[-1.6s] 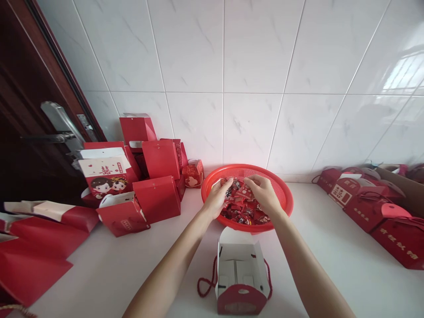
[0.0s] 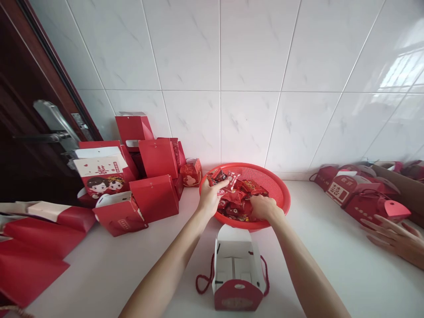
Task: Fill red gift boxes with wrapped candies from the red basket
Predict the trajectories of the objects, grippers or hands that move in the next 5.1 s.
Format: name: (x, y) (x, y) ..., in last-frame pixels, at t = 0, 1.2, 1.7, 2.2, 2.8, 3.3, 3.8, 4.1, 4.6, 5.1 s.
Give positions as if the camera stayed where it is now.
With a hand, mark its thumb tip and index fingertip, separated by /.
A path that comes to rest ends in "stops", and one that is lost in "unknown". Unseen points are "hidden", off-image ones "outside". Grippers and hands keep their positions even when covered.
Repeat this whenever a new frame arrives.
handful of wrapped candies: (222, 181) (238, 177) (237, 179) (238, 184) (242, 183) (238, 180) (241, 180) (241, 181) (243, 182) (246, 183)
left hand: (234, 180)/(225, 175) (236, 176)/(233, 173) (238, 181)/(230, 174) (240, 183)/(236, 185) (242, 185)/(238, 183) (236, 177)/(230, 177) (243, 186)/(236, 175) (246, 190)/(237, 179) (246, 191)/(237, 178) (245, 188)/(239, 181)
right hand: (250, 218)/(249, 213) (248, 176)/(247, 179) (237, 182)/(242, 188) (239, 188)/(242, 187) (242, 186)/(247, 188) (241, 184)/(242, 192) (247, 183)/(248, 190) (248, 185)/(248, 189) (244, 190)/(253, 194) (249, 193)/(260, 200)

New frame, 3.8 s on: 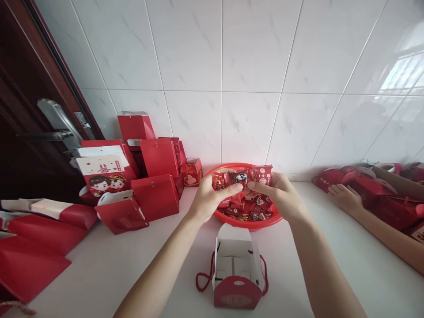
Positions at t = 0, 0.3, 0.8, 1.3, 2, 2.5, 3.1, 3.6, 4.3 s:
handful of wrapped candies: (241, 179) (242, 181) (243, 181) (246, 183) (245, 180) (245, 180) (247, 182) (246, 189) (234, 180)
left hand: (243, 185)/(236, 174) (246, 190)/(237, 178) (246, 190)/(237, 177) (245, 187)/(240, 180) (243, 184)/(240, 179) (241, 181)/(238, 183) (241, 178)/(243, 192) (231, 183)/(233, 182) (222, 166)/(219, 168)
right hand: (247, 182)/(248, 189) (248, 185)/(249, 188) (244, 189)/(253, 193) (249, 192)/(260, 199) (249, 183)/(257, 187) (250, 182)/(259, 188) (252, 179)/(258, 181) (253, 180)/(251, 182) (244, 171)/(243, 179)

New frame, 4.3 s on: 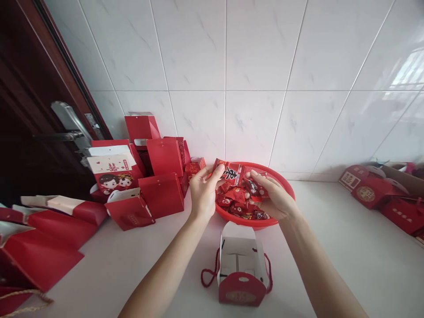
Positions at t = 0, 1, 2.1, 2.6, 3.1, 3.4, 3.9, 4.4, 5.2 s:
red gift box with cord handles: (242, 267) (242, 267) (242, 267) (242, 267) (242, 267) (242, 267) (242, 267) (235, 273) (234, 271)
handful of wrapped candies: (238, 178) (262, 186) (262, 183) (258, 184) (260, 185) (251, 224) (237, 247) (238, 240) (240, 255)
left hand: (226, 165)/(223, 167) (248, 194)/(252, 178) (256, 188)/(256, 185) (253, 187)/(252, 179) (258, 199)/(258, 191) (236, 199)/(238, 176) (231, 196)/(235, 183) (215, 238)/(223, 235) (211, 234)/(220, 228)
right hand: (248, 170)/(247, 178) (260, 175)/(270, 172) (259, 175)/(268, 173) (252, 188)/(261, 180) (256, 181)/(258, 184) (246, 210)/(253, 219) (234, 239)/(238, 244) (230, 237)/(229, 240) (233, 242)/(234, 243)

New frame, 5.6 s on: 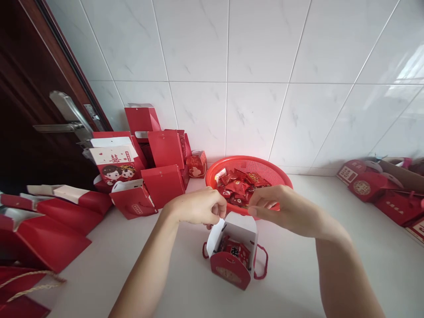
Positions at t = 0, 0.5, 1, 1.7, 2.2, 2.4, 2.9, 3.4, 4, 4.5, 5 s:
red gift box with cord handles: (233, 253) (234, 258) (236, 261) (232, 255) (239, 253) (238, 254) (243, 256) (246, 263) (255, 256) (267, 264) (274, 270)
left hand: (212, 222)/(220, 222) (227, 243)/(224, 234) (239, 283)/(232, 255) (214, 239)/(219, 245) (229, 237)/(228, 230) (232, 241)/(232, 224) (242, 254)/(243, 228) (246, 261)/(236, 242) (233, 214)/(234, 208) (254, 251)/(265, 211) (265, 260)/(266, 231)
right hand: (247, 210)/(250, 218) (260, 243)/(258, 242) (248, 245)/(265, 236) (240, 239)/(248, 234) (258, 236)/(254, 235) (251, 240)/(247, 243) (256, 248)/(253, 229) (267, 241)/(257, 221) (285, 211)/(280, 201) (257, 230)/(255, 216) (264, 227)/(261, 225)

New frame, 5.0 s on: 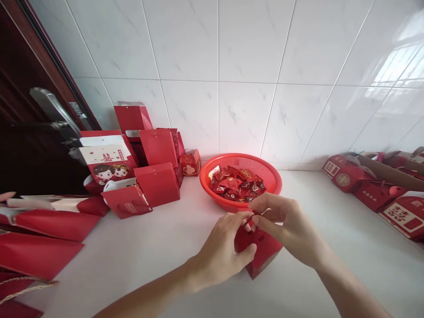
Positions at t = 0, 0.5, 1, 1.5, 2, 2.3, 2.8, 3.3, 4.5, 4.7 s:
red gift box with cord handles: (260, 247) (326, 226) (339, 193) (336, 187) (333, 182) (339, 179) stops
red gift box with oblong window: (158, 184) (158, 184) (158, 184) (158, 184) (158, 184) (158, 184) (184, 187) (237, 246) (232, 235) (233, 230)
left hand: (255, 246)/(256, 220) (259, 284)/(266, 272) (260, 289)/(269, 286) (257, 286)/(267, 287) (259, 288)/(269, 289) (206, 185)/(212, 187) (180, 177)/(181, 178) (246, 216)/(252, 203) (228, 224)/(236, 208) (223, 221)/(233, 206)
right hand: (253, 215)/(251, 214) (327, 184)/(328, 183) (354, 169)/(351, 171) unknown

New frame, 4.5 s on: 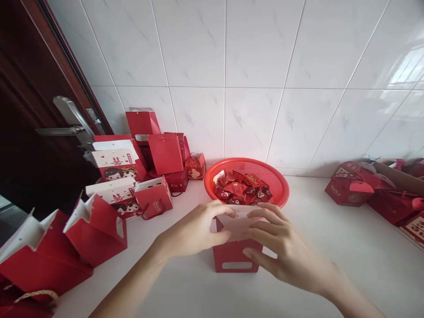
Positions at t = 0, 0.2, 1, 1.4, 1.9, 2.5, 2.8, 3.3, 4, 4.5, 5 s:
red gift box with oblong window: (236, 246) (237, 239) (238, 233) (240, 236) stops
left hand: (232, 233)/(241, 216) (228, 229)/(238, 213) (219, 225)/(237, 213) (230, 218)/(241, 217) (223, 196)/(224, 204) (240, 200)/(245, 198) (237, 212)/(241, 188) (235, 209)/(235, 204) (245, 196)/(245, 188) (251, 213)/(255, 200) (260, 207)/(268, 206)
right hand: (246, 247)/(239, 244) (251, 242)/(248, 246) (255, 248)/(245, 247) (268, 209)/(272, 219) (257, 206)/(262, 216) (255, 206)/(266, 218) stops

